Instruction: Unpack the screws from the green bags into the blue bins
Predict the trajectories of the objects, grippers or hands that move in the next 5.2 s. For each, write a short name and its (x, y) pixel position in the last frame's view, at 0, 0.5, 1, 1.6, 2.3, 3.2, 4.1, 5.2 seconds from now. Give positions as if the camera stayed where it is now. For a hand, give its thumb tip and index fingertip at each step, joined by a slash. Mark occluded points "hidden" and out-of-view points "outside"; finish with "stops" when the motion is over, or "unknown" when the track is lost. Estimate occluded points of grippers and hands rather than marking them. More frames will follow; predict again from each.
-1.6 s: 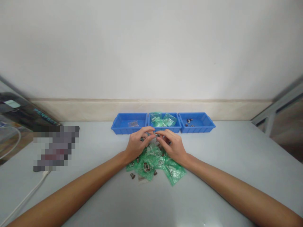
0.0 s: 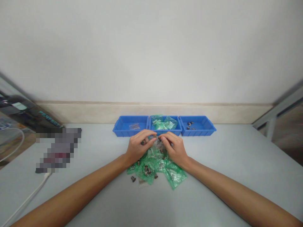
small metal screw: (159, 137) (158, 138) (157, 139) (158, 137) (159, 137) (158, 137) (182, 115) hidden
left hand: (156, 138)/(156, 134) (154, 136)/(157, 134) (155, 137)/(156, 133) (157, 138)/(157, 135) (155, 137)/(156, 135) (156, 138)/(155, 131) (153, 135)/(154, 133) (149, 133)/(152, 130)
right hand: (162, 137)/(157, 139) (162, 137)/(157, 140) (158, 141)/(156, 139) (160, 139)/(157, 137) (161, 138)/(159, 138) (161, 139)/(156, 136) (182, 115)/(182, 119) (161, 137)/(160, 141)

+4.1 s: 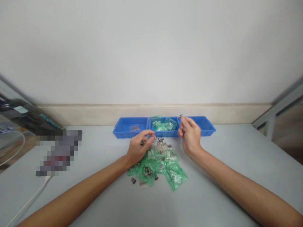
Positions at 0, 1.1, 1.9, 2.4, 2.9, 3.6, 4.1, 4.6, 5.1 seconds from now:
small green plastic bag: hidden (153, 144) (158, 136) stops
left hand: (153, 137)/(154, 134) (148, 134)/(152, 131) (156, 140)/(154, 137) (157, 140)/(155, 137) (156, 140)/(155, 138) (155, 140)/(154, 138) (156, 140)/(153, 133) (155, 139)/(152, 130) (157, 140)/(152, 142)
right hand: (181, 117)/(182, 120) (161, 138)/(160, 142) (160, 139)/(161, 140) (160, 139)/(161, 140) (159, 140)/(160, 140) (160, 140)/(162, 144) (160, 140)/(159, 140) (161, 139)/(165, 145) (161, 140)/(165, 145)

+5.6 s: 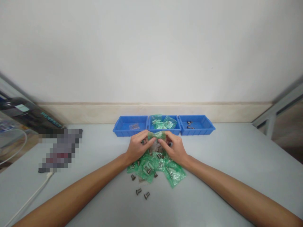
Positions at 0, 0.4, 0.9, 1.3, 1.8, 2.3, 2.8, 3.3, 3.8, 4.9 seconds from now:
small green plastic bag: (157, 136) (157, 137) (158, 139) (159, 137) (169, 119) (165, 121) (168, 123) stops
left hand: (155, 137)/(152, 140) (155, 138)/(154, 138) (155, 139)/(154, 140) (156, 137)/(154, 135) (151, 134)/(151, 130) (150, 135)/(152, 133) (150, 135)/(153, 134) (152, 135)/(153, 134) (153, 135)/(154, 135) (155, 138)/(156, 137)
right hand: (159, 139)/(161, 142) (159, 139)/(163, 144) (157, 141)/(158, 142) (159, 138)/(160, 139) (171, 122)/(170, 123) (170, 127)/(168, 129) (168, 141)/(167, 143) (158, 139)/(158, 139) (159, 138)/(158, 137) (161, 137)/(157, 137)

